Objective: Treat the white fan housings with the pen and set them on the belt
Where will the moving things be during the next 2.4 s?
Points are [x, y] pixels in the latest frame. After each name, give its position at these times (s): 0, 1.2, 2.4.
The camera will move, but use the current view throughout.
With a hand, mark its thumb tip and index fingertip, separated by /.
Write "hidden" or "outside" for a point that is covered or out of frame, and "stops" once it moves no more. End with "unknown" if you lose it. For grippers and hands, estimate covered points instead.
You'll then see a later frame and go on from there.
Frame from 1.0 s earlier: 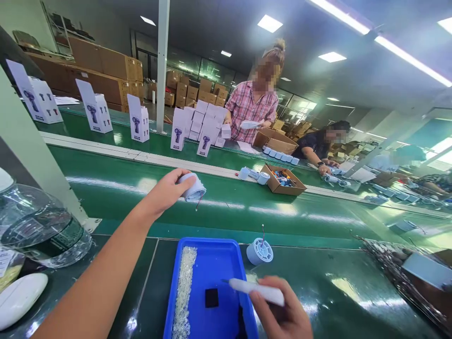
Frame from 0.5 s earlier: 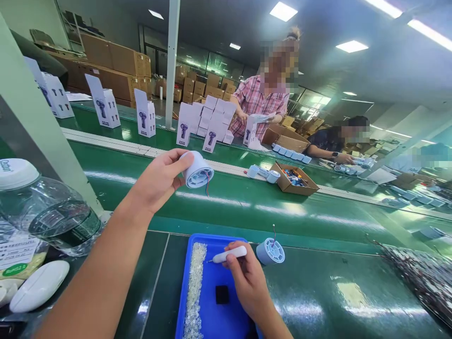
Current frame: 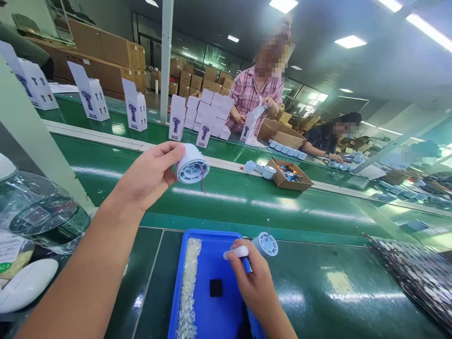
white pen tool: [237, 252] [261, 288] [273, 249]
white round fan housing: [191, 165] [194, 166] [220, 188]
left hand: [189, 148]/[189, 155] [191, 147]/[192, 154] [223, 169]/[217, 182]
right hand: [233, 259]/[233, 260] [258, 285]/[254, 284] [274, 257]/[273, 247]

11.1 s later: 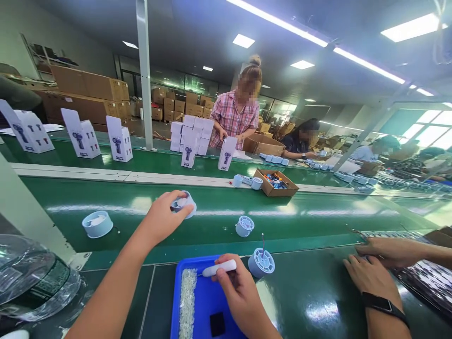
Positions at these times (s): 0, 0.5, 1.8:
white pen tool: [218, 268] [218, 268] [268, 313]
left hand: [192, 203]/[188, 197] [190, 203]/[186, 197] [179, 189]/[183, 189]
right hand: [221, 267]/[217, 265] [219, 267]/[215, 266] [265, 302]/[262, 304]

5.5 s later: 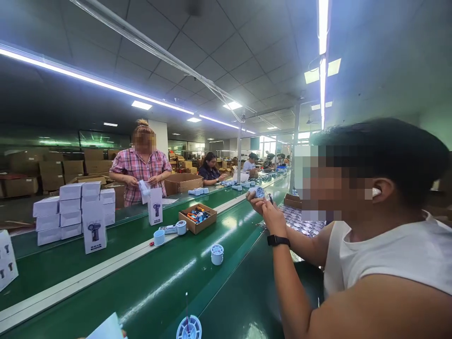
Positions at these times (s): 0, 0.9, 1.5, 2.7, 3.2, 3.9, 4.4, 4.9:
right hand: [269, 191]/[261, 186] [247, 216]/[248, 222] outside outside outside outside outside outside

